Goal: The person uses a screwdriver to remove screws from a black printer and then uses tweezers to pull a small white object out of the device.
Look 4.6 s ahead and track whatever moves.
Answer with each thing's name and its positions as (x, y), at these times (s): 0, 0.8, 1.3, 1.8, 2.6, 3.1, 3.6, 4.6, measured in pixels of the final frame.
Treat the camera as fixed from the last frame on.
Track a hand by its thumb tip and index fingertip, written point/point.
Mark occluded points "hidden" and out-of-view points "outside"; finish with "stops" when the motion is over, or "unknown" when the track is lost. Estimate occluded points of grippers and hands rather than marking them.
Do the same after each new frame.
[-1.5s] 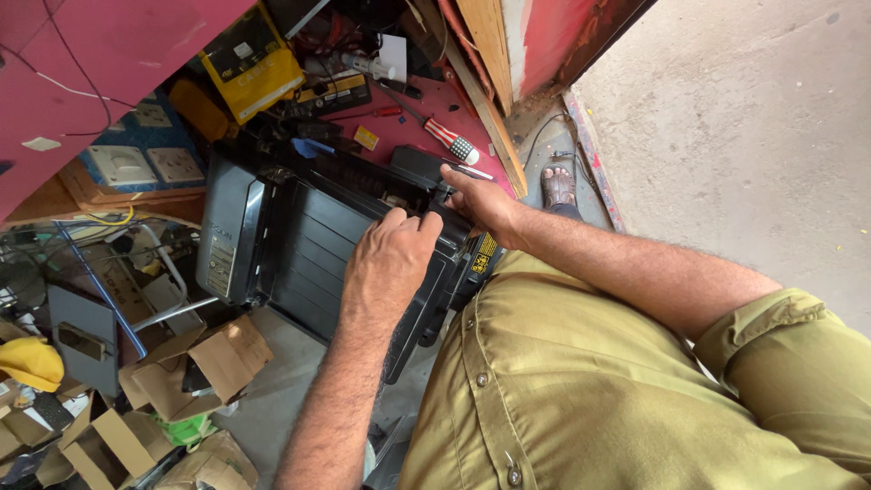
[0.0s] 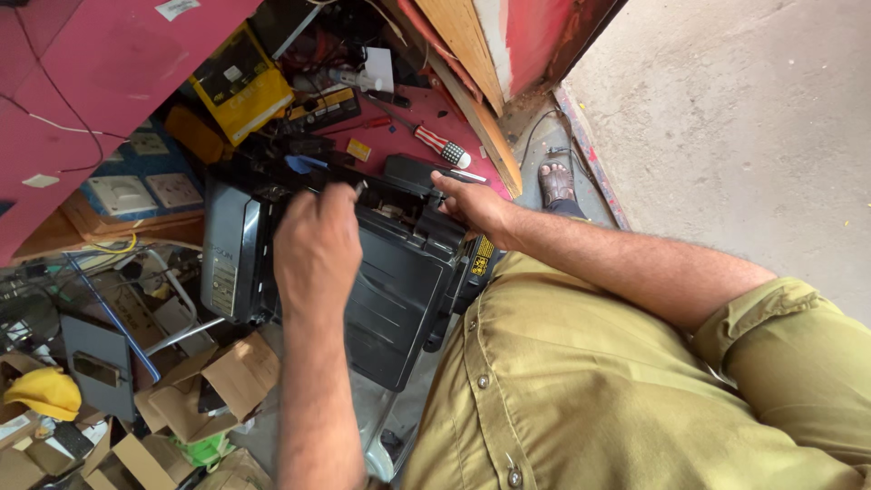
black printer: (347, 265) (348, 259) (340, 261) (336, 257) (339, 253) (336, 247) (329, 246) (334, 255)
metal tweezers: (358, 191) (317, 268) (339, 348) (346, 362) (358, 376) (346, 377) (338, 375) (337, 379)
left hand: (352, 199)/(349, 198) (323, 263)/(308, 266) (343, 346)/(331, 350) (349, 359)/(338, 365) (378, 345)/(377, 364) (375, 346)/(370, 367) (371, 343)/(364, 366) (370, 342)/(363, 369)
right hand: (438, 176)/(442, 219) (442, 177)/(448, 214) (447, 198)/(459, 194) (465, 217)/(459, 188) (481, 203)/(486, 195) (465, 207)/(464, 175) (463, 208)/(466, 179) (463, 208)/(458, 176)

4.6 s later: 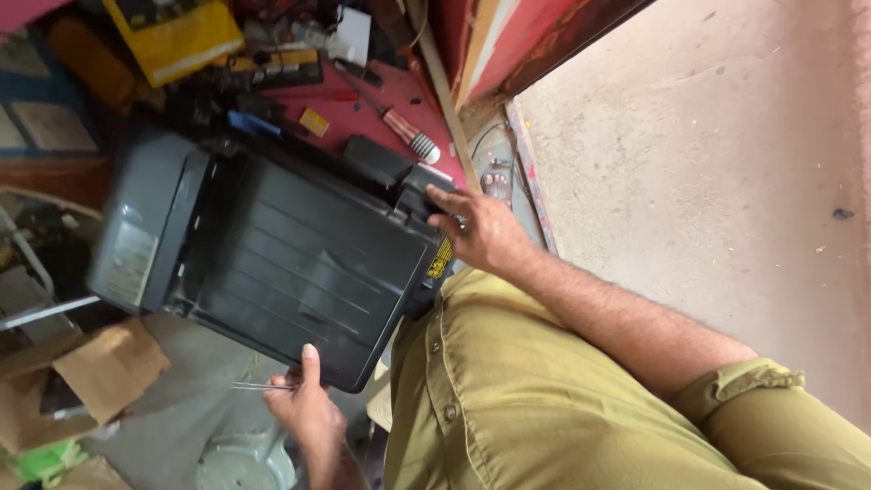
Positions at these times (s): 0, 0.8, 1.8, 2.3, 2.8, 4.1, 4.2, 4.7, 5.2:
black printer: (279, 252) (272, 253) (290, 246) (283, 244) (271, 243) (299, 242) stops
left hand: (306, 348)/(295, 376) (301, 361)/(287, 385) (314, 348)/(305, 359) (321, 353)/(302, 357) (320, 358)/(294, 359) (363, 343)/(333, 332) (359, 345)/(321, 338) (284, 431)/(262, 438) (299, 410)/(273, 408)
right hand: (433, 223)/(432, 189) (437, 217)/(434, 189) (442, 217)/(436, 184) (412, 231)/(425, 169) (423, 219)/(433, 177) (300, 368)/(311, 343) (308, 340)/(318, 335) (332, 126)/(343, 118) (327, 173)/(315, 136)

